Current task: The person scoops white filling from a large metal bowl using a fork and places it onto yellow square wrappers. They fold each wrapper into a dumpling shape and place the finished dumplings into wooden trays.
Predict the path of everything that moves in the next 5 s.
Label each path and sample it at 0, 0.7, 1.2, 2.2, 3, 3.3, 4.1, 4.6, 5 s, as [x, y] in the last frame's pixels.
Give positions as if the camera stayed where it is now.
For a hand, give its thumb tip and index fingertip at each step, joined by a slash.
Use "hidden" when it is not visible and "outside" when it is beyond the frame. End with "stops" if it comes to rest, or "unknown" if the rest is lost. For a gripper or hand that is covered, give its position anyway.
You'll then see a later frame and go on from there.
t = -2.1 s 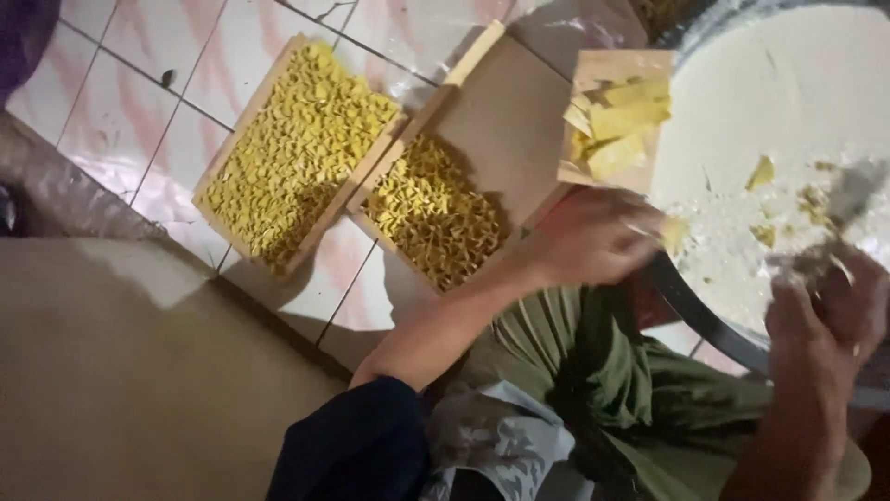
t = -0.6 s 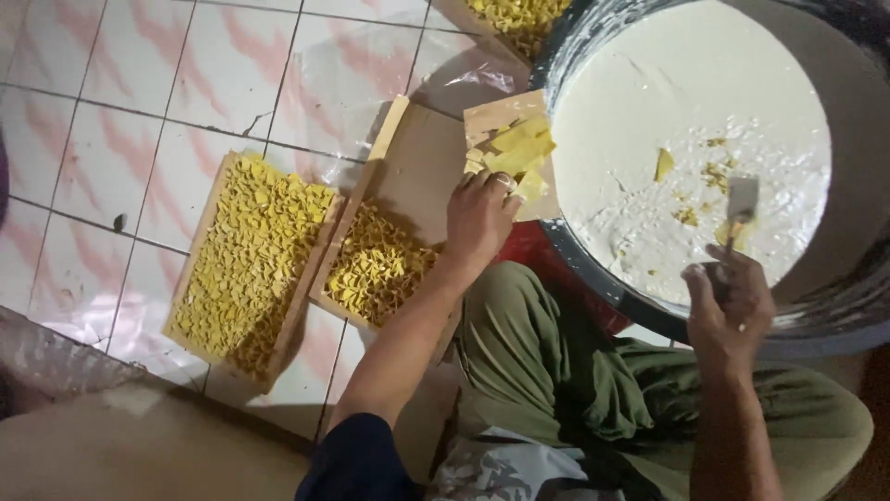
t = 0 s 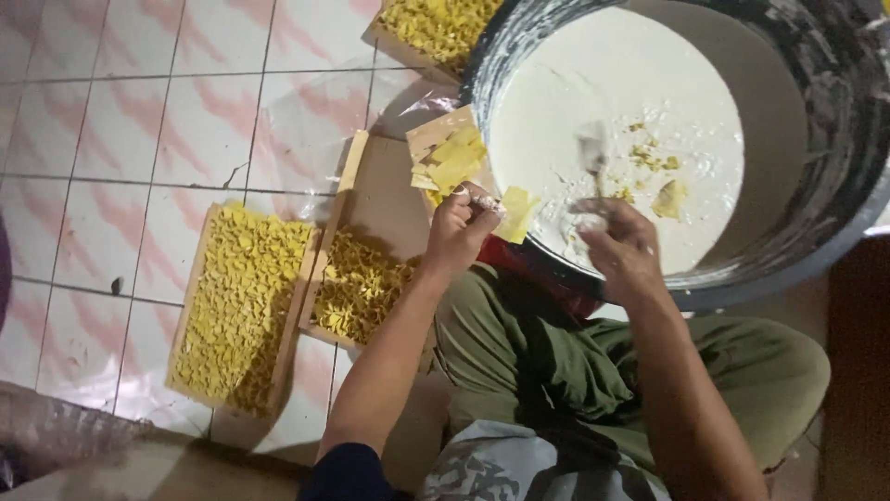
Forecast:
metal fork: [597, 174] [609, 152] [595, 253] [620, 218] [634, 206] [675, 175] [688, 164] [689, 168] [668, 160]
yellow square wrapper: [516, 214] [551, 181] [529, 179] [561, 194] [588, 182] [592, 197] [627, 213] [623, 225] [619, 223]
left hand: [497, 219]/[489, 214] [545, 203]/[534, 193] [518, 181]/[520, 183] [532, 186]/[542, 192] [559, 172]/[570, 177] [569, 179]/[584, 188] [612, 221]/[606, 212] [617, 227]/[617, 222] [608, 231]/[631, 192]
right hand: [575, 227]/[580, 201] [629, 194]/[615, 171] [633, 279]/[617, 273] [651, 265]/[640, 234] [652, 245]/[648, 221] [641, 223]/[647, 200] [649, 211]/[654, 195] [638, 225]/[657, 200] [630, 224]/[657, 192]

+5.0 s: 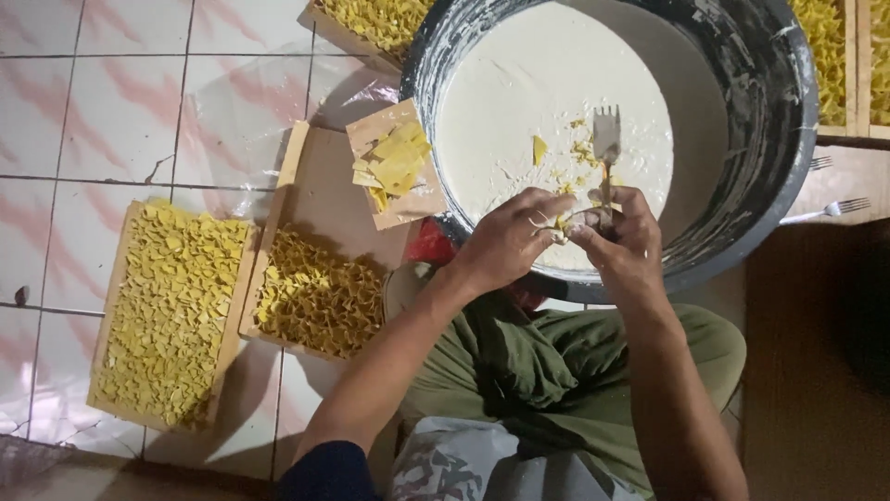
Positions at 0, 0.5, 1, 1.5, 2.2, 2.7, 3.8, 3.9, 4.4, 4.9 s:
metal fork: [606, 164] [598, 161] [585, 167] [573, 188] [584, 218] [559, 201] [508, 163] [539, 143] [574, 155] [549, 247]
yellow square wrapper: [562, 225] [556, 233] [548, 240] [312, 179] hidden hidden hidden hidden hidden hidden
yellow square wrapper: hidden hidden hidden hidden hidden hidden [496, 211] [498, 199] [525, 214] [482, 192]
left hand: [552, 233]/[572, 196] [547, 239]/[571, 216] [538, 244]/[553, 236] [319, 199]/[303, 180] [289, 233]/[296, 219] [354, 176]/[363, 151] [484, 201]/[490, 187] [506, 220]/[490, 182] [511, 202]/[508, 213] [472, 178]/[474, 188]
right hand: [572, 226]/[596, 195] [570, 220]/[587, 193] [566, 233]/[580, 200] [564, 234]/[571, 222] [578, 252]/[578, 244] [553, 232]/[554, 240] [508, 209]/[510, 201] [518, 201]/[520, 192] [550, 205]/[549, 211] [582, 253]/[564, 258]

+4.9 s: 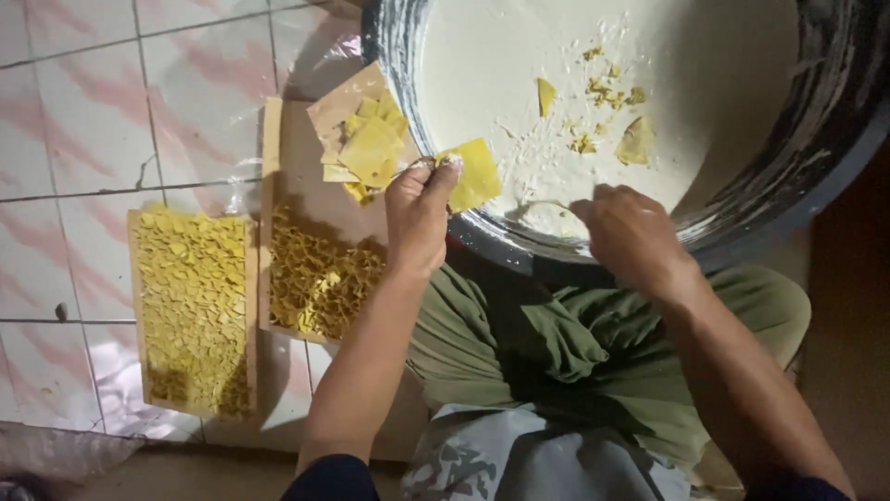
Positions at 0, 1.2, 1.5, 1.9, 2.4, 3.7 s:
metal fork: [563, 216] [554, 177] [576, 189] [640, 157] [634, 165] [670, 183]
yellow square wrapper: [470, 174] [531, 153] [542, 143] [554, 167] [570, 195] [572, 218]
left hand: [454, 159]/[461, 169] [497, 143]/[508, 153] [506, 131]/[523, 147] [528, 153]/[529, 160] [547, 187]/[553, 186] [563, 227]/[564, 220]
right hand: [603, 221]/[583, 227] [563, 224]/[571, 191] [623, 233]/[605, 207] [597, 209]/[610, 170] [594, 213]/[600, 197] [587, 223]/[621, 176]

